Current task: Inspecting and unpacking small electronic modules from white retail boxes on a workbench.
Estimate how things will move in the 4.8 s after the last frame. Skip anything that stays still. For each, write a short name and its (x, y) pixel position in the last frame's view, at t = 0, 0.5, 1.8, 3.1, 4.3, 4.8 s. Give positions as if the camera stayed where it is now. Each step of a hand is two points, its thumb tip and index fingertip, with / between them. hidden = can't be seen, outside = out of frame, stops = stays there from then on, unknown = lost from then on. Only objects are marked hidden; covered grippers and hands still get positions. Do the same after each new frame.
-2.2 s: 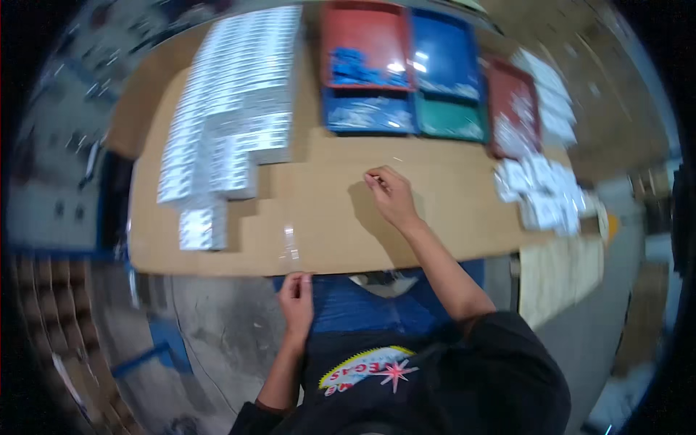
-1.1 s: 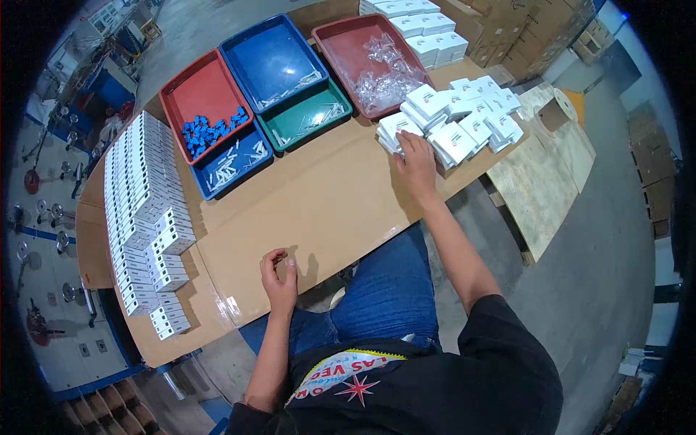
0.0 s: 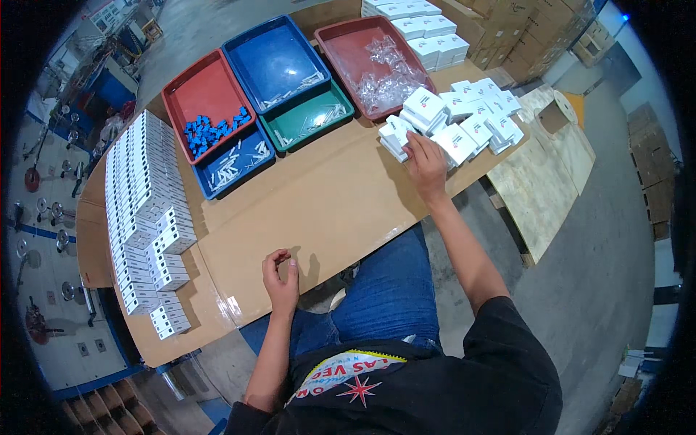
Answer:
small white square module with logo: (403, 132) (405, 137) (306, 240) (303, 259) (285, 266) (287, 267)
left hand: (290, 260)/(285, 252) (288, 254)/(284, 246) (270, 227)/(307, 211) (271, 240)/(310, 232) (286, 294)/(277, 236) (309, 301)/(280, 238)
right hand: (406, 149)/(409, 136) (399, 157)/(403, 141) (324, 256)/(315, 227) (315, 269)/(305, 242) (290, 282)/(287, 242) (294, 284)/(286, 243)

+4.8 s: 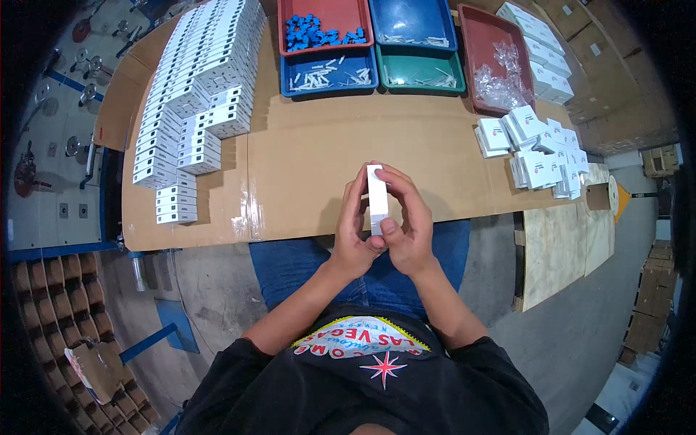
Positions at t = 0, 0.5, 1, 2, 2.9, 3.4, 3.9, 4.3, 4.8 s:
small white square module with logo: (377, 198) (377, 207) (382, 202) (360, 199) (350, 193) (344, 196) (352, 208) (344, 211) (346, 210)
left hand: (386, 244)/(364, 166) (385, 251)/(357, 175) (387, 241)/(363, 171) (350, 240)/(349, 168) (320, 196)/(346, 162) (339, 217)/(328, 160) (335, 236)/(352, 176) (320, 237)/(343, 174) (308, 179)/(360, 183)
right hand: (378, 218)/(380, 173) (382, 234)/(374, 185) (392, 243)/(382, 175) (353, 230)/(358, 176) (347, 221)/(357, 168) (366, 209)/(366, 183) (348, 245)/(356, 183) (340, 248)/(348, 185) (361, 241)/(351, 183)

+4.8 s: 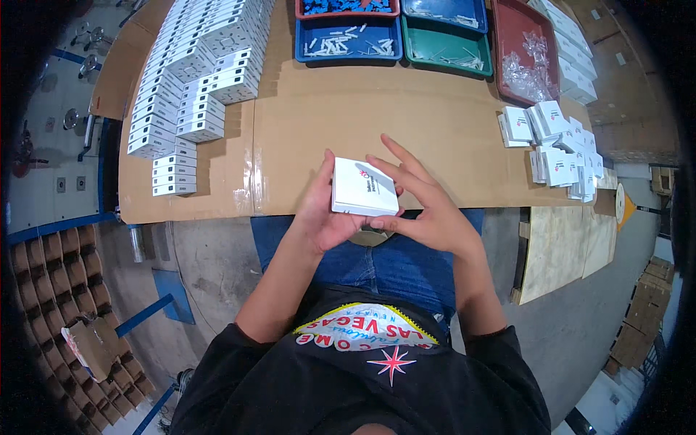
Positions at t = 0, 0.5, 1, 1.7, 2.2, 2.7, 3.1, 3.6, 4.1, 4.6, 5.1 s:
small white square module with logo: (363, 188) (370, 170) (360, 169) (358, 166) (377, 174) (363, 180) (366, 176) (358, 178) (355, 175) (357, 175) (343, 181)
left hand: (323, 151)/(379, 160) (348, 166)/(374, 160) (350, 173)/(346, 137) (340, 166)/(347, 136) (336, 155)/(387, 160) (321, 151)/(386, 163) (335, 153)/(397, 169) (355, 166)/(340, 138) (345, 177)/(345, 139) (343, 191)/(347, 143) (313, 151)/(351, 137)
right hand: (378, 225)/(372, 160) (372, 200)/(380, 157) (364, 197)/(372, 154) (369, 192)/(372, 153) (368, 207)/(378, 151) (378, 221)/(377, 155) (383, 202)/(376, 161) (354, 211)/(361, 157) (360, 202)/(361, 158) (366, 207)/(366, 161) (342, 220)/(350, 160)

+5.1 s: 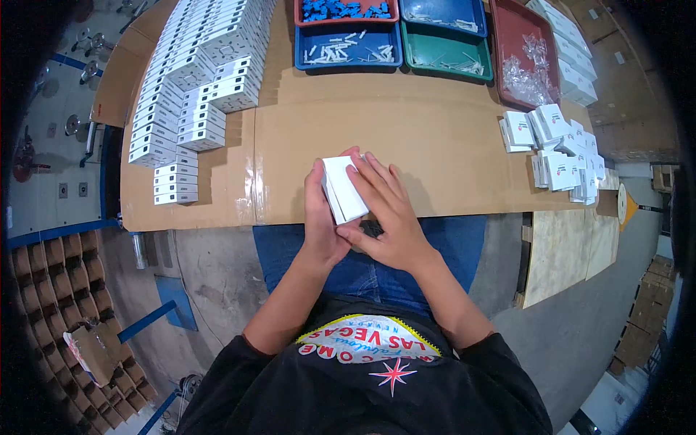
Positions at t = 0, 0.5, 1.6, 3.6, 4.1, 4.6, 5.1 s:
small white square module with logo: (344, 189) (315, 192) (342, 195) (360, 178) (372, 175) (369, 182) (375, 162)
left hand: (313, 159)/(352, 145) (296, 163)/(330, 151) (313, 182)/(318, 164) (328, 151)/(365, 156) (333, 151)/(381, 159) (344, 162)/(373, 150) (353, 168)/(341, 134)
right hand: (343, 229)/(351, 168) (319, 228)/(314, 178) (350, 216)/(360, 181) (383, 190)/(368, 153) (364, 212)/(385, 150) (363, 226)/(393, 140) (383, 197)/(409, 134)

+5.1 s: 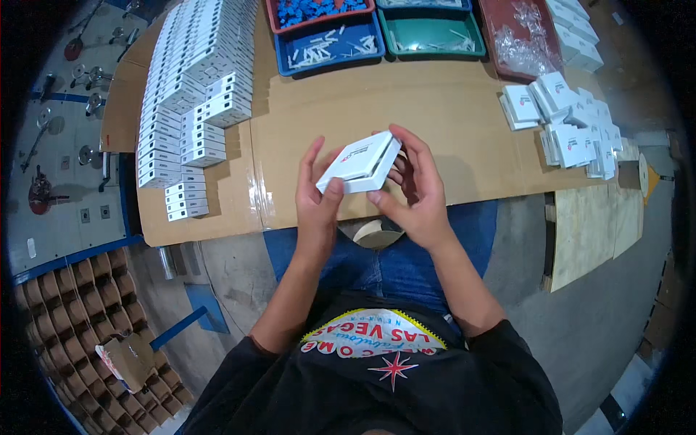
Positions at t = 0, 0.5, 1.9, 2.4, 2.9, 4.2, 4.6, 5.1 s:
small white square module with logo: (359, 163) (329, 181) (341, 192) (328, 205) (343, 197) (320, 202) (331, 206) (350, 188)
left hand: (335, 173)/(328, 138) (287, 165)/(320, 133) (337, 212)/(339, 175) (334, 233)/(307, 174) (314, 241)/(304, 156) (269, 203)/(289, 177) (313, 190)/(345, 186) (324, 210)/(352, 173)
right hand: (369, 198)/(391, 130) (362, 197)/(368, 151) (352, 212)/(340, 179) (351, 218)/(352, 161) (353, 238)/(364, 151) (348, 237)/(349, 176) (329, 240)/(337, 173) (335, 237)/(359, 164)

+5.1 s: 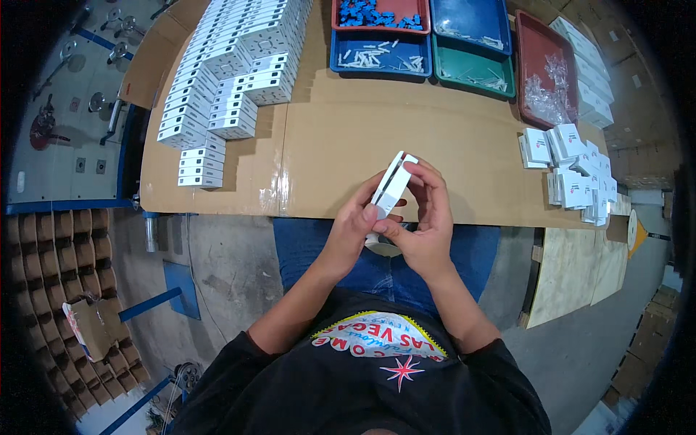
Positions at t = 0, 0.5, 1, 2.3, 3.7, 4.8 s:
small white square module with logo: (393, 185) (371, 194) (381, 192) (379, 198) stops
left hand: (369, 200)/(390, 174) (321, 179)/(373, 162) (366, 178)/(394, 179) (390, 211)/(361, 156) (396, 219)/(361, 164) (332, 176)/(390, 175)
right hand: (371, 228)/(405, 165) (377, 225)/(397, 195) (366, 235)/(379, 173) (387, 222)/(384, 173) (402, 214)/(390, 175) (374, 232)/(379, 176)

